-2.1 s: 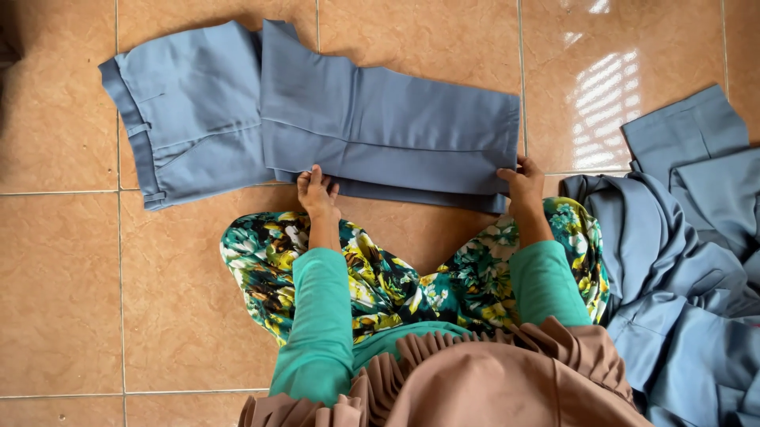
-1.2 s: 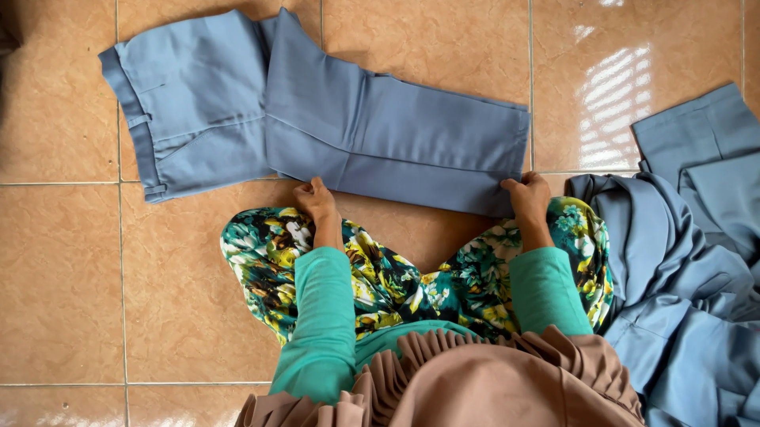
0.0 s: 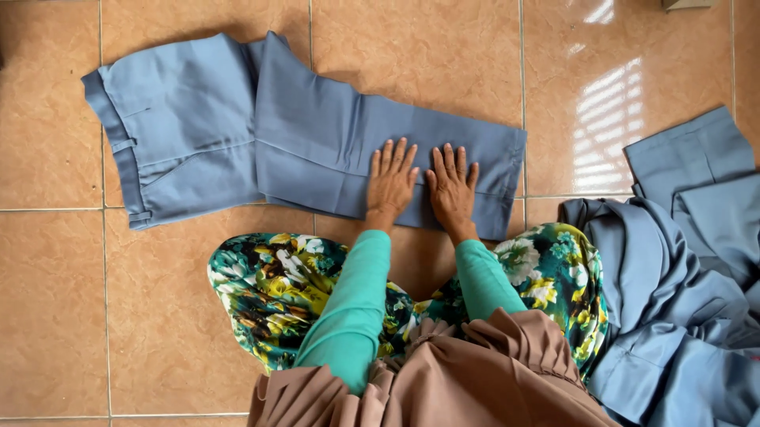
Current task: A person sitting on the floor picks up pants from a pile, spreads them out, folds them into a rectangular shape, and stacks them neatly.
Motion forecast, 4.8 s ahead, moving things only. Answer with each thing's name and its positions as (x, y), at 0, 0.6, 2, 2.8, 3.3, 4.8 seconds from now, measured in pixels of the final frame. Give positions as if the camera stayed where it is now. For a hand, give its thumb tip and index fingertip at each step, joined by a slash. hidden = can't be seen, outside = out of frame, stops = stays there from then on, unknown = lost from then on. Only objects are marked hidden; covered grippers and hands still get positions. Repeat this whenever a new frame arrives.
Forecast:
blue-gray trousers: (309, 145) (308, 140) (351, 139) (347, 138) (345, 139) (419, 151)
left hand: (416, 168)/(414, 143) (381, 161)/(369, 137) (374, 152)/(392, 158) (413, 164)/(407, 139) (365, 163)/(353, 141) (360, 188)/(327, 170)
right hand: (430, 171)/(439, 149) (486, 182)/(531, 170) (397, 132)/(414, 86) (411, 148)/(416, 126) (495, 157)/(520, 146) (404, 233)/(419, 190)

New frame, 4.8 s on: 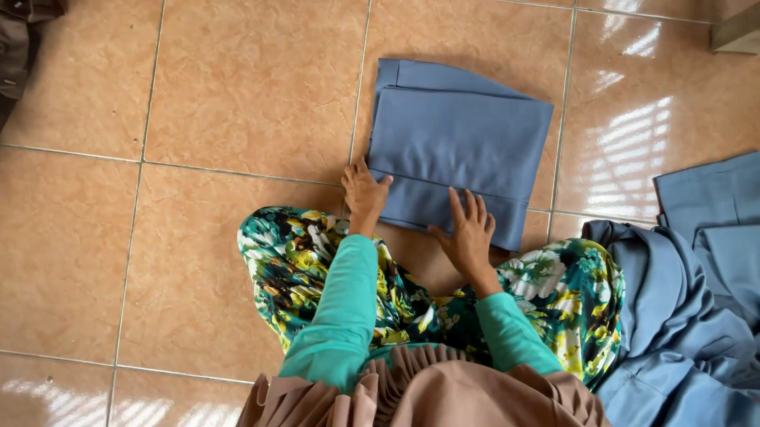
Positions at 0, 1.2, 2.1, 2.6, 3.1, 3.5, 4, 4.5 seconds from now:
blue-gray trousers: (457, 152) (450, 149) (231, 159) (169, 241) stops
left hand: (391, 180)/(360, 159) (435, 217)/(416, 232) (149, 197)/(147, 184) (175, 313)/(160, 329) (193, 304)/(144, 322) (195, 226)/(147, 228) (246, 178)/(204, 169) (362, 144)/(332, 117)
right hand: (432, 229)/(453, 189) (470, 210)/(477, 212) (312, 64)/(327, 62) (264, 173)/(276, 152) (252, 178)/(255, 155) (233, 196)/(225, 161) (288, 163)/(290, 126) (405, 147)/(427, 117)

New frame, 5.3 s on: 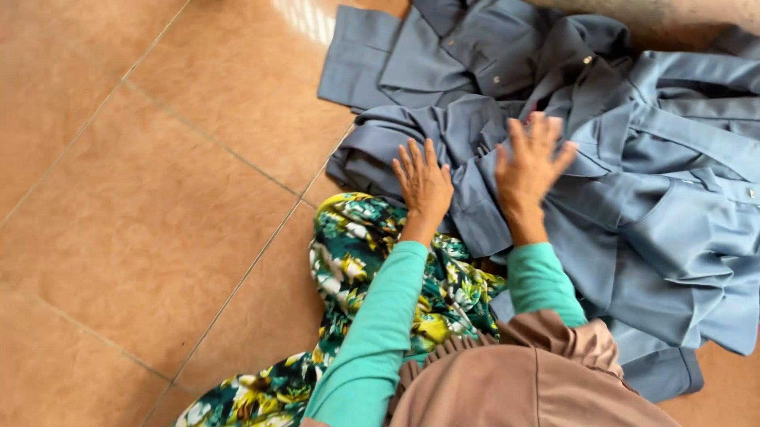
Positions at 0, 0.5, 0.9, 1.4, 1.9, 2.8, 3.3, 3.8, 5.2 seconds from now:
blue-gray trousers: (659, 237) (625, 216) (540, 223) (501, 210) (493, 208) (434, 197) (351, 183) (247, 234) (101, 370)
left hand: (446, 169)/(426, 141) (466, 152)/(456, 148) (325, 147)/(318, 152) (371, 116)/(364, 118) (384, 115)/(371, 113) (203, 117)/(207, 128) (159, 281)/(165, 274) outside/(89, 426) outside
right hand: (499, 152)/(514, 120) (476, 170)/(477, 154) (383, 192)/(375, 168) (493, 130)/(495, 116) (452, 130)/(448, 124) (375, 200)/(383, 203) (303, 213)/(305, 207) (227, 296)/(219, 300) (263, 280)/(254, 281)

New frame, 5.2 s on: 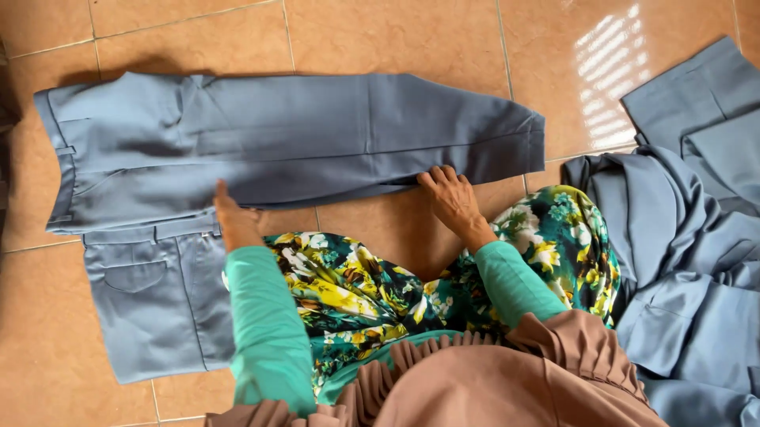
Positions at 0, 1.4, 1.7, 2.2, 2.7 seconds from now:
blue-gray trousers: (291, 140) (275, 140) (272, 138) (266, 137) (263, 136)
left hand: (228, 184)/(225, 190) (323, 181)/(329, 188) (328, 180)/(345, 191) (354, 193)/(353, 191) (353, 194)/(353, 191)
right hand: (435, 186)/(429, 181) (485, 145)/(507, 123) (497, 142)/(524, 117) (497, 145)/(523, 118) (493, 147)/(516, 121)

